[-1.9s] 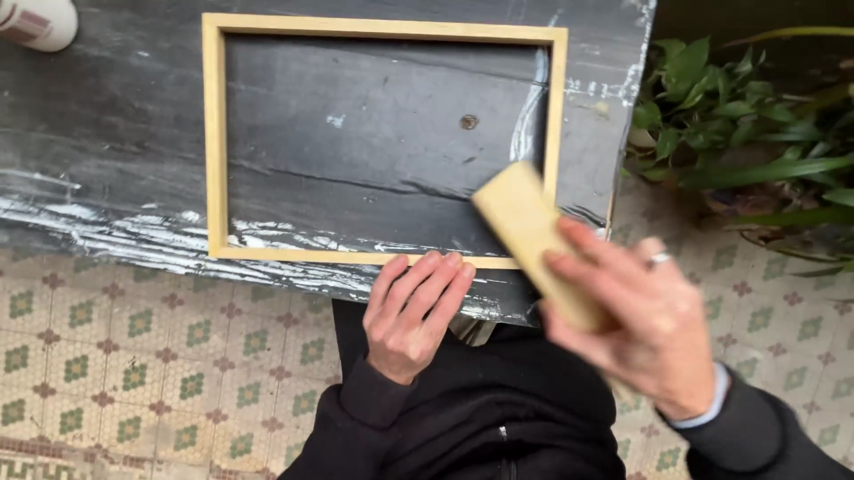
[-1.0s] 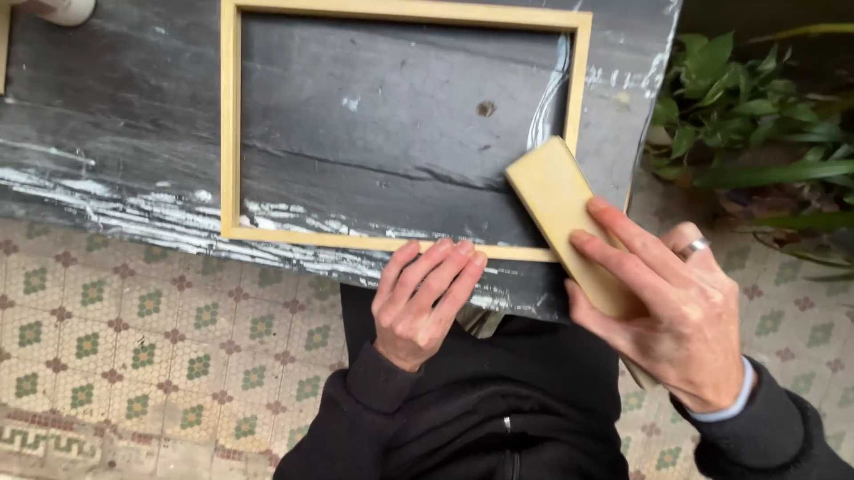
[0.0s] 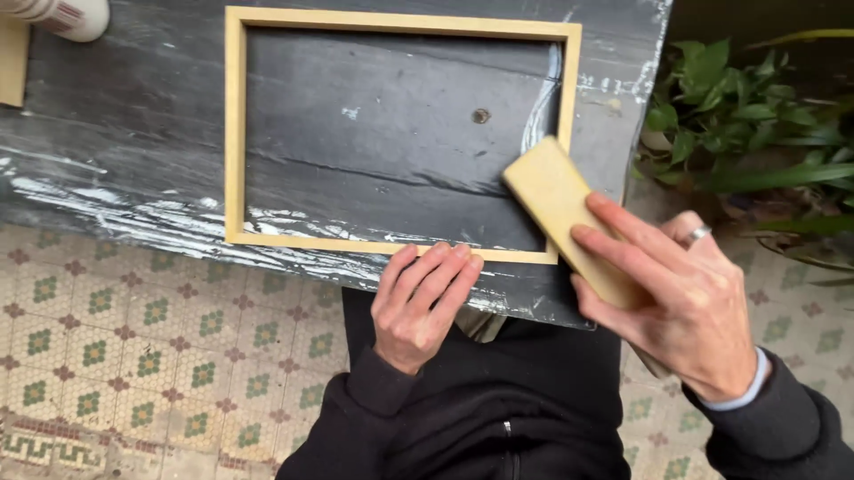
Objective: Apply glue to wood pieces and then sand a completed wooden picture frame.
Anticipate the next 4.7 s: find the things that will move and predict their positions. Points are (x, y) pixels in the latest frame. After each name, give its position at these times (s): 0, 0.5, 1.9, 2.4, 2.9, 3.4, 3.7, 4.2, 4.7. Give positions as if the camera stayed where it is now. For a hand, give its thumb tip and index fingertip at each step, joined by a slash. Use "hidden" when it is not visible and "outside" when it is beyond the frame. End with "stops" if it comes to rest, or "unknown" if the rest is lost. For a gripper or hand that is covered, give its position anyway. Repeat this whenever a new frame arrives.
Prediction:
wooden sanding block: (582, 233) (576, 262) (553, 253) (616, 241) (560, 271) (548, 226) (548, 256) (587, 220) (770, 298)
rectangular wooden picture frame: (399, 136) (396, 133) (393, 130) (404, 133) (388, 126) (391, 123) (384, 130) (398, 128) (398, 114)
left hand: (456, 270)/(471, 252) (455, 268)/(473, 251) (442, 277)/(458, 264) (445, 272)/(459, 264) (449, 275)/(461, 264) (450, 276)/(461, 267) (448, 279)/(460, 268) (447, 288)/(462, 272) (512, 309)/(481, 253)
right hand: (583, 284)/(586, 233) (596, 324)/(586, 268) (571, 309)/(557, 254) (619, 294)/(612, 237) (598, 316)/(584, 267) (588, 296)/(575, 243) (577, 313)/(561, 265) (606, 283)/(599, 227) (789, 323)/(781, 301)

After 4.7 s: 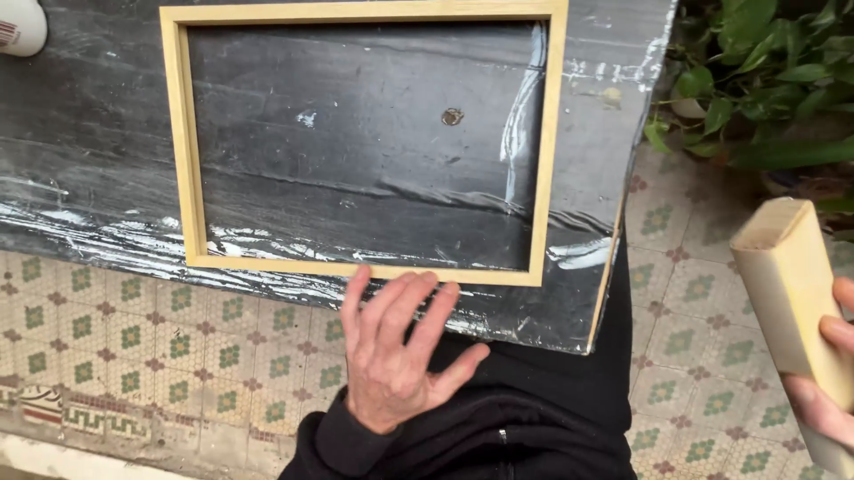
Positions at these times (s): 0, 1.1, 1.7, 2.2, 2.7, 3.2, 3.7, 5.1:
wooden sanding block: (801, 313) (730, 316) (529, 258) (553, 283) (522, 303) (510, 282) (515, 255) (520, 285)
rectangular wooden picture frame: (364, 144) (420, 144) (394, 154) (394, 157) (398, 153) (401, 151) (404, 146) (395, 151)
left hand: (486, 345)/(450, 290) (434, 312)/(457, 285) (439, 313)/(450, 292) (440, 302)/(448, 292) (439, 306)/(450, 295) (447, 303)/(451, 295) (444, 307)/(452, 297) (442, 309)/(452, 297)
right hand: (819, 343)/(814, 317) (799, 336)/(746, 246) (539, 324)/(520, 275) (557, 355)/(534, 310) (538, 358)/(519, 317) (535, 337)/(521, 293) (540, 315)/(537, 273) (537, 335)/(525, 290)

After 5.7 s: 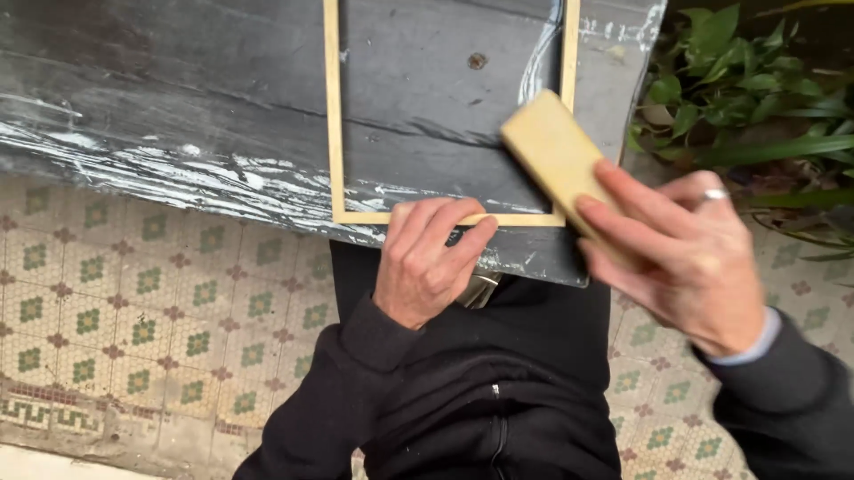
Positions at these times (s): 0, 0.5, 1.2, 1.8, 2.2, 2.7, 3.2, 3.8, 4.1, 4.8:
wooden sanding block: (582, 187) (559, 190) (569, 181) (571, 182) (560, 238) (539, 219) (548, 194) (549, 231) (564, 237) (567, 174)
right hand: (590, 260)/(587, 214) (575, 260)/(575, 209) (585, 253)/(578, 205) (576, 265)/(572, 217) (567, 296)/(554, 246) (570, 270)/(557, 225) (570, 250)/(570, 203) (562, 286)/(559, 240) (569, 290)/(560, 245) (586, 248)/(582, 199)

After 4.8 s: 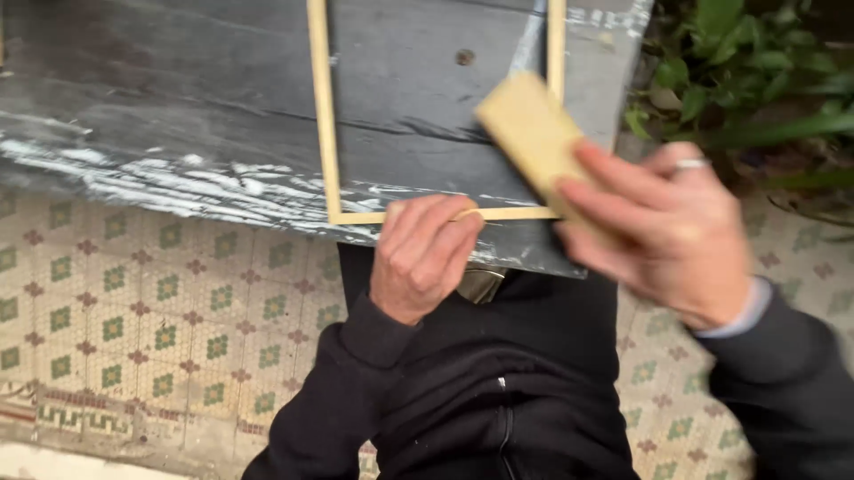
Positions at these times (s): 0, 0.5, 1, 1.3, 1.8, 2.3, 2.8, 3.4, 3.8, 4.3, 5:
wooden sanding block: (562, 168) (582, 197) (550, 220) (562, 209) (564, 194) (563, 183) (558, 194) (562, 180) (543, 223) (533, 197) (559, 230)
right hand: (584, 241)/(578, 192) (585, 275)/(568, 230) (552, 275)/(546, 228) (551, 283)/(547, 235) (561, 265)/(553, 217) (570, 252)/(565, 203) (571, 255)/(560, 209) (578, 245)/(568, 202) (562, 277)/(550, 232) (572, 251)/(562, 201) (570, 291)/(555, 240)

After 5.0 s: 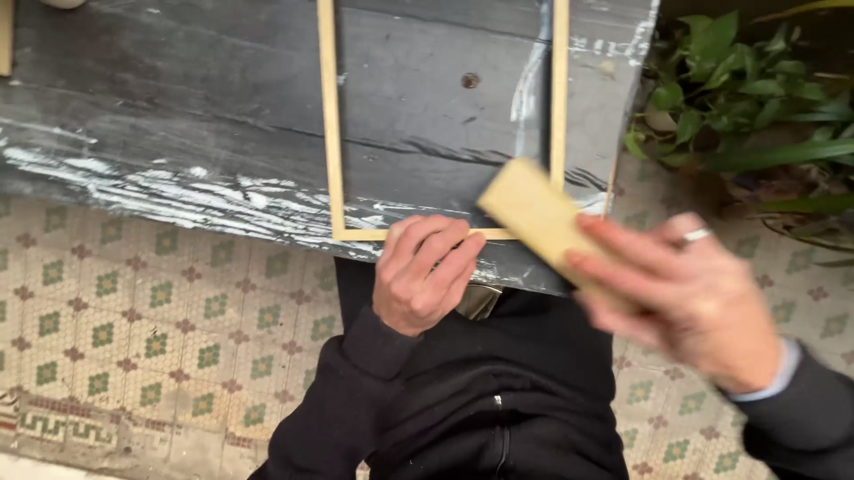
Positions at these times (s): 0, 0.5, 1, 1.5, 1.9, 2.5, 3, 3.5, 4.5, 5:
wooden sanding block: (568, 243) (538, 220) (578, 196) (580, 243) (585, 179) (574, 185) (590, 221) (542, 241) (588, 205) (547, 243)
right hand: (579, 304)/(565, 253) (565, 269)/(559, 224) (583, 269)/(580, 230) (583, 307)/(578, 262) (592, 256)/(590, 214) (594, 262)/(585, 215) (594, 289)/(577, 245) (565, 286)/(549, 244) (580, 277)/(581, 231) (548, 294)/(545, 249)

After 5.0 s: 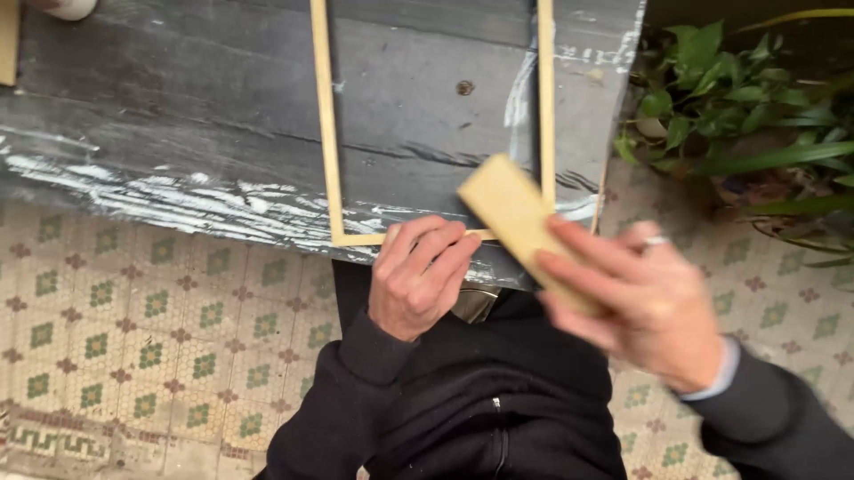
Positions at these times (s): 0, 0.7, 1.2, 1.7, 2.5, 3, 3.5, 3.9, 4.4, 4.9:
wooden sanding block: (542, 243) (584, 205) (578, 231) (546, 238) (559, 235) (543, 232) (519, 225) (558, 193) (563, 197) (553, 197)
right hand: (543, 293)/(540, 249) (586, 280)/(581, 235) (604, 297)/(571, 257) (572, 290)/(551, 245) (576, 294)/(555, 245) (562, 287)/(547, 240) (548, 269)/(538, 222) (574, 263)/(565, 218) (578, 266)/(574, 219) (573, 255)/(568, 213)

